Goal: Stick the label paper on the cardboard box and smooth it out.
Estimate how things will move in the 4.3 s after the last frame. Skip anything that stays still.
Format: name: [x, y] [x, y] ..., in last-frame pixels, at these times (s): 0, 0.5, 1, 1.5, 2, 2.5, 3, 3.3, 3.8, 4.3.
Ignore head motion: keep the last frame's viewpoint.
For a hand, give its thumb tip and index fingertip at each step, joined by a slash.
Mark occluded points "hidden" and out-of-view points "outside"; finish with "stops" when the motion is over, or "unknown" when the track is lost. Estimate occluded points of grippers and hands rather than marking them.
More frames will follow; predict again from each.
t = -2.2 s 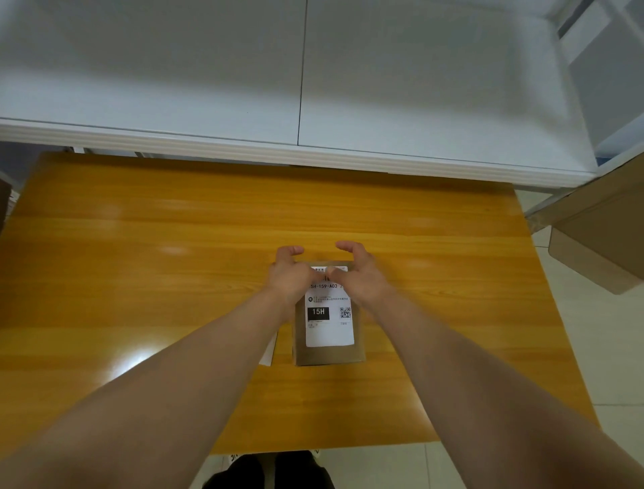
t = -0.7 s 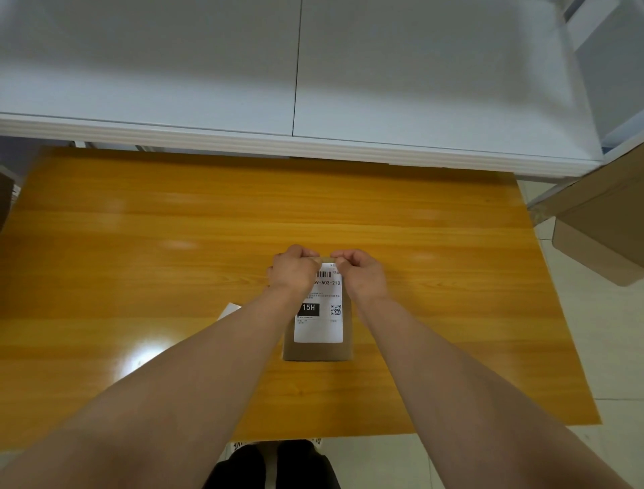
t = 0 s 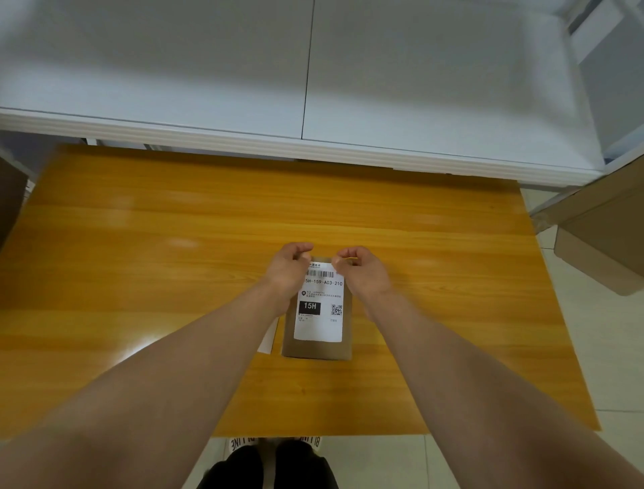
left hand: [306, 257]/[311, 248] [322, 294]/[328, 249] [332, 274]/[332, 254] [324, 251]/[312, 250] [311, 297]/[330, 254] [323, 280]/[329, 263] [325, 308]/[330, 258] [327, 308]/[330, 262] [344, 296]/[329, 264] [342, 297]/[330, 263]
right hand: [333, 257]/[337, 255] [318, 317]/[346, 263] [334, 281]/[345, 260] [331, 267]/[345, 249] [318, 295]/[329, 265] [333, 277]/[325, 265] [331, 313]/[334, 280] [330, 316]/[333, 280] [346, 298]/[339, 280] [346, 306]/[341, 285]

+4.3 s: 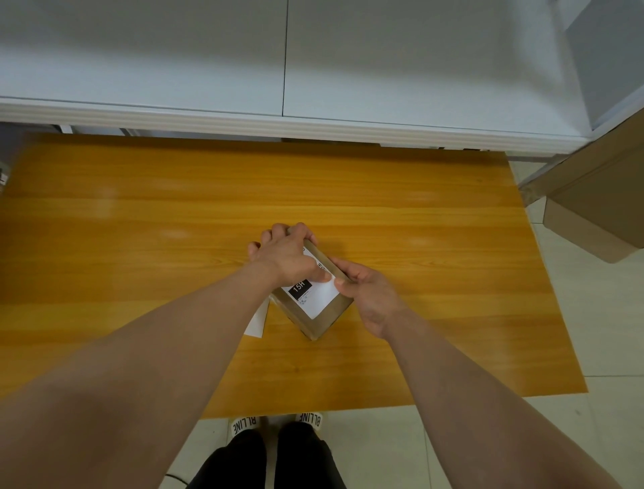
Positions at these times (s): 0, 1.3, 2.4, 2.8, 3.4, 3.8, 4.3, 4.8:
small cardboard box with white shipping label: [303, 280] [317, 290] [314, 288] [312, 288] [307, 284] [306, 280] stops
left hand: [330, 274]/[316, 241] [322, 275]/[318, 258] [310, 274]/[275, 241] [306, 273]/[288, 256] [309, 245]/[298, 247] [301, 289]/[273, 240] [297, 267]/[277, 247] [291, 252]/[277, 249]
right hand: [335, 283]/[329, 263] [327, 283]/[316, 232] [313, 274]/[302, 240] [308, 274]/[300, 248] [307, 253]/[307, 244] [299, 277]/[295, 240] [298, 270]/[295, 242] [300, 245]/[297, 244]

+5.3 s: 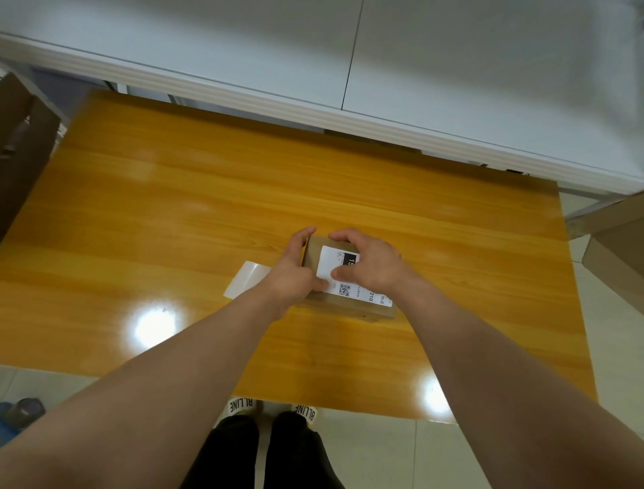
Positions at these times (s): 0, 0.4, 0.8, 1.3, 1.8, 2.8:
left hand: [327, 284]/[315, 229] [327, 254]/[320, 231] [327, 221]/[323, 231] [329, 291]/[313, 232] [317, 284]/[312, 234] [325, 272]/[315, 218]
right hand: [329, 273]/[329, 236] [330, 257]/[333, 235] [327, 240]/[336, 241] [324, 281]/[327, 230] [320, 276]/[325, 235] [336, 246]/[331, 231]

